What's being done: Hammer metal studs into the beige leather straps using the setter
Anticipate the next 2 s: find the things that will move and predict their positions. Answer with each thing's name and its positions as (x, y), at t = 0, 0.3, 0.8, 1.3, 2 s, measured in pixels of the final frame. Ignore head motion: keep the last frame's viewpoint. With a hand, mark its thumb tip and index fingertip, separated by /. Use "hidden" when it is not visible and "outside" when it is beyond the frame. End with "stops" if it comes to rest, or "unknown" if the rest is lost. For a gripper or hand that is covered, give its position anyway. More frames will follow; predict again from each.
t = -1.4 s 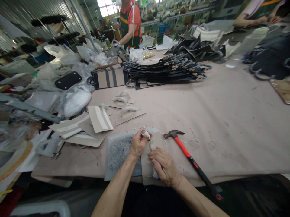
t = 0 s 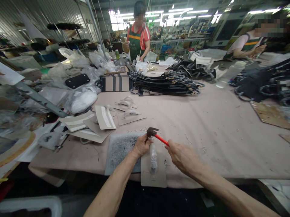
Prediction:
claw hammer with red and black handle: (169, 145) (194, 130) (181, 153) (186, 158) (186, 158)
metal stud setter: (149, 139) (151, 138) (150, 139) (142, 130) (150, 135)
left hand: (151, 141)/(152, 141) (152, 142)/(153, 140) (152, 142)/(153, 141) (147, 130)/(144, 129) (154, 138)/(152, 135)
right hand: (169, 144)/(174, 149) (179, 135)/(181, 140) (177, 151)/(178, 149) (155, 159)/(151, 159) (151, 155)/(152, 148)

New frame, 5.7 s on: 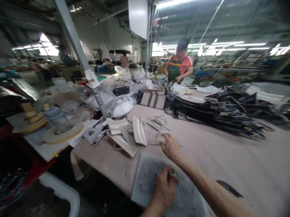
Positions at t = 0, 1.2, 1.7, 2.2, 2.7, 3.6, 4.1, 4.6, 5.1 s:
claw hammer with red and black handle: (230, 190) (230, 190) (247, 216) outside outside outside outside outside outside
metal stud setter: hidden (184, 164) (184, 167) (189, 171) (189, 172) (188, 170) (185, 157) (188, 170) (189, 171)
beige leather panel with wrapped handle: (157, 138) (193, 212) (200, 216) (200, 216) (200, 216) outside outside outside outside
right hand: (162, 142)/(161, 135) (190, 198)/(189, 188) (233, 211)/(234, 205) (242, 215)/outside (284, 205)/(286, 213) (199, 216)/(190, 210) (199, 197)/(203, 194) (192, 199)/(192, 189) outside

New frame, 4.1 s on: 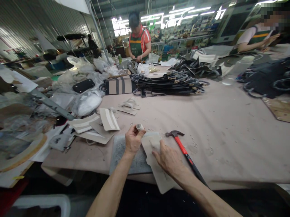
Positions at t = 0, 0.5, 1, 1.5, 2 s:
claw hammer with red and black handle: (185, 153) (185, 153) (184, 151) (185, 138) (185, 136)
metal stud setter: (140, 127) (149, 136) (150, 136) (153, 139) (152, 140)
left hand: (145, 129)/(141, 127) (153, 138)/(152, 136) (154, 139)/(153, 138) (154, 143)/(156, 141) (154, 143)/(155, 142)
right hand: (156, 150)/(159, 147) (153, 153)/(154, 148) (183, 153)/(186, 153) (179, 144)/(184, 150) (185, 140)/(188, 145)

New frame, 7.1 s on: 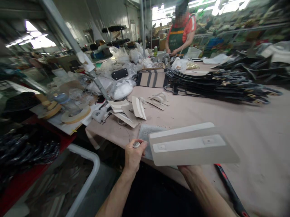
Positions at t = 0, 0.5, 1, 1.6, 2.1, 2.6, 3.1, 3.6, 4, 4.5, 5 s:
claw hammer with red and black handle: (227, 184) (227, 184) (227, 184) (227, 184) (227, 184) (227, 184) (227, 184) (227, 184) (227, 184) (222, 165) (237, 144)
metal stud setter: (136, 145) (147, 135) (155, 128) (117, 116) (131, 113) (148, 109) (167, 105) (181, 126) (182, 129) (183, 130) (184, 133)
beige leather panel with wrapped handle: (155, 102) (155, 102) (155, 102) (155, 102) (158, 105) (182, 115) (209, 125) (186, 158) (188, 157) stops
beige leather panel with wrapped handle: (162, 98) (162, 98) (162, 98) (164, 96) (162, 98) (190, 110) (190, 114) (190, 118) stops
bunch of beige panels with white strips: (129, 111) (129, 111) (129, 111) (129, 111) (137, 112) (165, 110) (169, 108) stops

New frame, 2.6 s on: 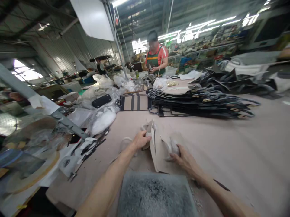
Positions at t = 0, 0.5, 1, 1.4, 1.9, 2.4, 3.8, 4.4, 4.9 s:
claw hammer with red and black handle: (222, 186) (222, 186) (222, 186) (222, 186) outside (231, 201) outside stops
metal stud setter: (121, 162) (144, 154) (170, 179) (173, 181) (174, 180) (178, 186) (167, 174) (173, 180) (176, 185)
beige leather panel with wrapped handle: (169, 151) (204, 186) outside outside outside outside outside outside outside
beige leather panel with wrapped handle: (177, 142) (178, 147) (179, 154) stops
left hand: (150, 137)/(149, 138) (153, 159)/(147, 151) (180, 189)/(173, 175) (180, 187)/(175, 179) (181, 188)/(178, 182) (182, 195)/(183, 189) (177, 181)/(170, 171) (183, 191)/(178, 180) (184, 193)/(179, 184)
right hand: (172, 151)/(176, 144) (207, 170)/(202, 157) outside/(182, 216) outside outside outside outside outside/(185, 208) outside/(217, 214)

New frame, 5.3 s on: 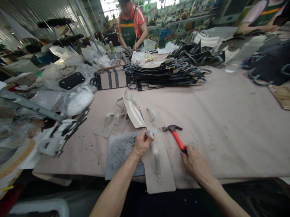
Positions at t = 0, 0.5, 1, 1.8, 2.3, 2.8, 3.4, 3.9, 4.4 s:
claw hammer with red and black handle: (183, 148) (192, 137) (188, 143) (183, 151) (183, 151) (183, 151) (183, 151) (183, 151) (180, 143)
metal stud setter: (149, 134) (152, 136) (152, 136) (149, 134) (136, 143) (135, 142) (134, 141) (138, 131) (147, 131)
beige leather panel with wrapped handle: (158, 163) (158, 163) (158, 163) (158, 166) (159, 136) hidden hidden hidden hidden
beige leather panel with wrapped handle: (151, 114) (151, 114) (151, 114) (151, 114) (151, 114) (151, 114) (155, 123) (153, 159) (157, 159)
left hand: (154, 138)/(152, 135) (154, 141)/(155, 138) (154, 141)/(155, 139) (154, 138)/(152, 134) (138, 145)/(137, 141) unknown
right hand: (184, 153)/(185, 152) (184, 146)/(188, 150) unknown

